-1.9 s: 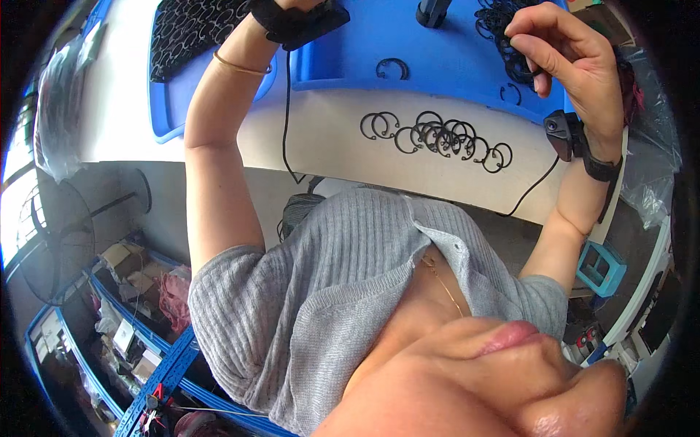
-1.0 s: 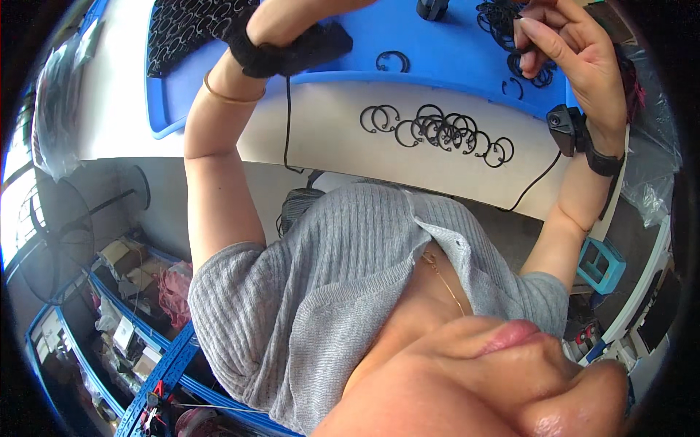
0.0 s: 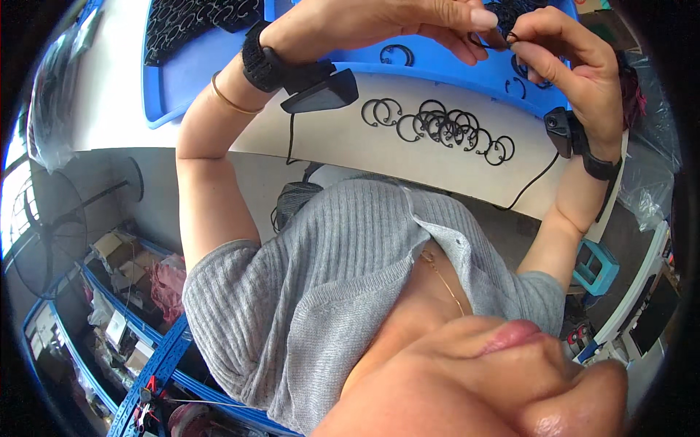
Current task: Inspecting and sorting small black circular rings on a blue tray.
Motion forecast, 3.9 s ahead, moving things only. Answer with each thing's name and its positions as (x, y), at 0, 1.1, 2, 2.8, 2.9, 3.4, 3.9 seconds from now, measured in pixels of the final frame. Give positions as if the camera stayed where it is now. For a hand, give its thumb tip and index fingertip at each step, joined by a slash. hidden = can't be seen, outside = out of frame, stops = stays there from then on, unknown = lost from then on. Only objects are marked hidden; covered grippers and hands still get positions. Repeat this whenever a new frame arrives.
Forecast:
black retaining ring: (399, 56) (399, 56) (399, 56) (399, 56) (399, 56) (401, 57) (434, 39)
left hand: (481, 14)/(485, 28) outside outside (300, 71)/(297, 34) (304, 75)/(300, 38) (304, 88)/(299, 52) (364, 40)/(376, 17)
right hand: (518, 45)/(523, 40) (529, 35)/(530, 30) (534, 28)/(533, 24) (444, 58)/(444, 37) (429, 55)/(430, 34) (413, 60)/(413, 38) (447, 36)/(450, 32)

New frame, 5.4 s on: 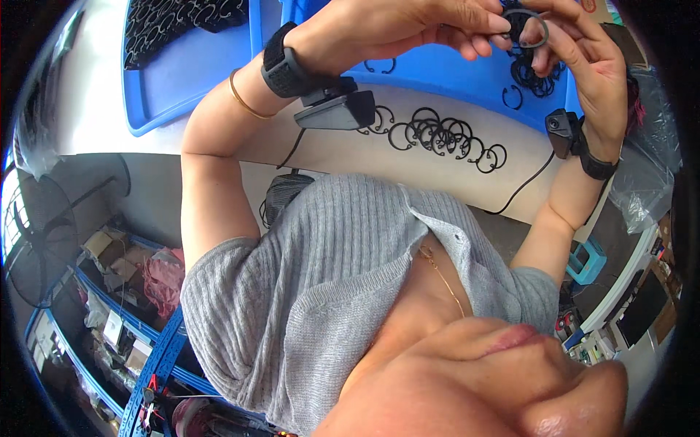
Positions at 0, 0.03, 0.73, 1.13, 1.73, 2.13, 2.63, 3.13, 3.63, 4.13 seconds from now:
black retaining ring: (525, 28) (524, 28) (523, 30) (519, 31) (515, 35) (518, 38) (539, 35) (527, 40) (540, 34) (511, 43)
black retaining ring: (380, 62) (380, 62) (380, 62) (380, 62) (380, 62) (380, 62) (380, 62) (379, 64) (462, 35) (499, 39)
left hand: (488, 14)/(498, 16) (489, 13)/(496, 12) (492, 9)/outside (503, 30)/(494, 25) (504, 47)/(494, 54) (505, 51)/(501, 56) (401, 43)/(411, 41) (391, 50)/(391, 43) (468, 12)/(465, 5) (500, 18)/(497, 3)
right hand: (536, 19)/(534, 17) (537, 20)/(535, 14) (538, 28)/(540, 4) (538, 29)/(532, 34) (535, 30)/(525, 47) (540, 36)/(530, 59) (555, 44)/(528, 40) (526, 36)/(528, 42) (547, 29)/(540, 22) (524, 41)/(515, 36)

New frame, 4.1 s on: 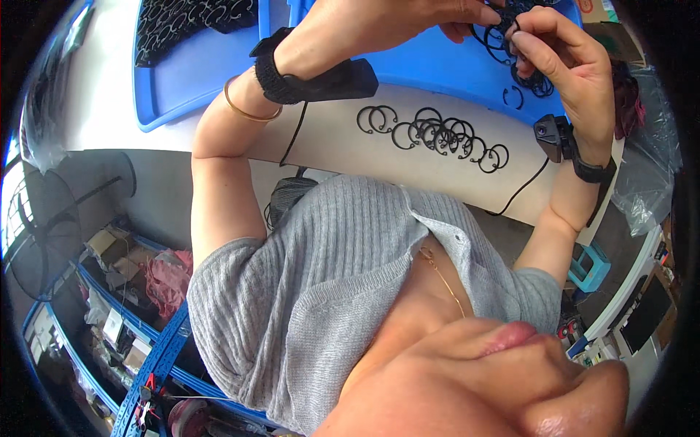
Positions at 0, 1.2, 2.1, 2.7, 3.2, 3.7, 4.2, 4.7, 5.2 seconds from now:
black retaining ring: (509, 38) (512, 49) (529, 44) (528, 45) (526, 41) (527, 37) (525, 35) (500, 41) (502, 25)
left hand: (497, 14)/outside (488, 28)/outside outside outside outside outside (508, 29)/(489, 50) (501, 24)/(492, 8) (490, 9)/outside
right hand: (522, 37)/(513, 33) (527, 20)/(530, 42) (549, 30)/(546, 43) (546, 30)/(542, 40) (545, 27)/(540, 35) (546, 24)/(540, 29) (544, 24)/(534, 7) (517, 57)/(515, 54) (522, 19)/(515, 22)

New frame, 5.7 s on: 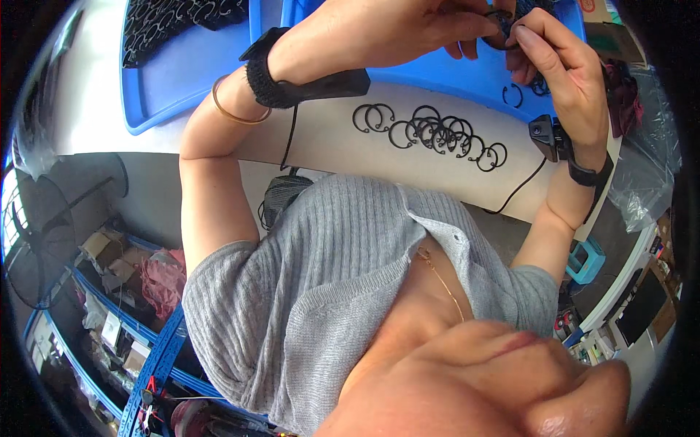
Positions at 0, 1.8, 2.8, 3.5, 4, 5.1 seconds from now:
black retaining ring: (500, 31) (490, 36) (478, 42) (472, 47) (481, 48) hidden
left hand: (489, 27)/(497, 8) (490, 39)/(485, 22) (473, 55)/(478, 24) (465, 57)/(471, 25) (478, 59)/(493, 21) (479, 74)/(492, 31)
right hand: (520, 38)/(518, 45) (514, 34)/(514, 34) (500, 41)/(504, 40) (490, 43)/(498, 46) (521, 44)/(514, 35) (534, 134)/(535, 132)

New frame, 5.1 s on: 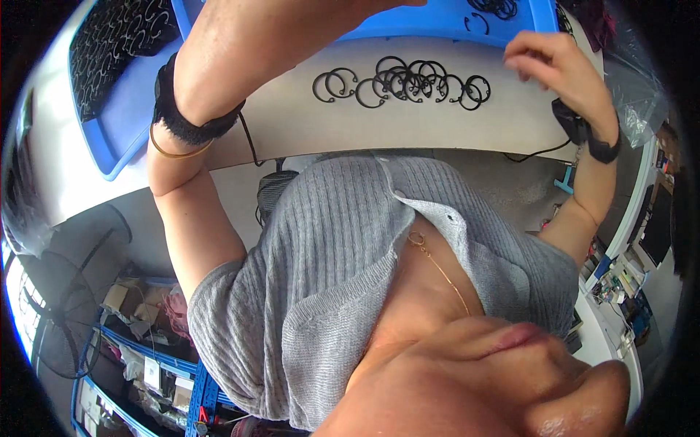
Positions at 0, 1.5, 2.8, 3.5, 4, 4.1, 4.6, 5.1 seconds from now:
left hand: outside outside outside/(438, 4) outside outside outside outside unknown
right hand: (511, 59)/(512, 58) outside outside outside outside outside outside outside

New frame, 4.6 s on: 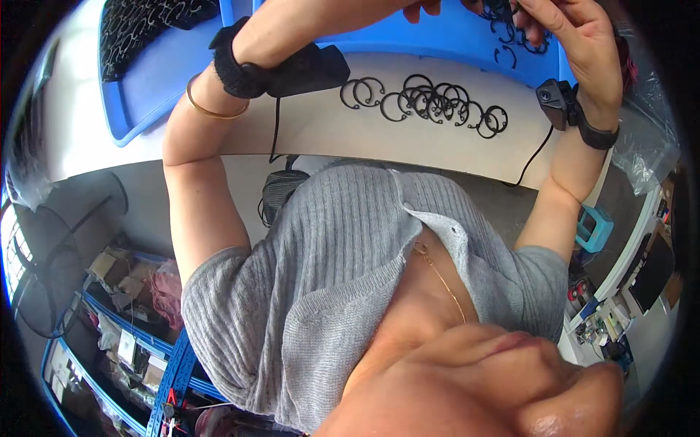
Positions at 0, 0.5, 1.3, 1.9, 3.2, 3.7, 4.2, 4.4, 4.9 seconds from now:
black retaining ring: hidden hidden hidden hidden hidden hidden (533, 2) outside outside

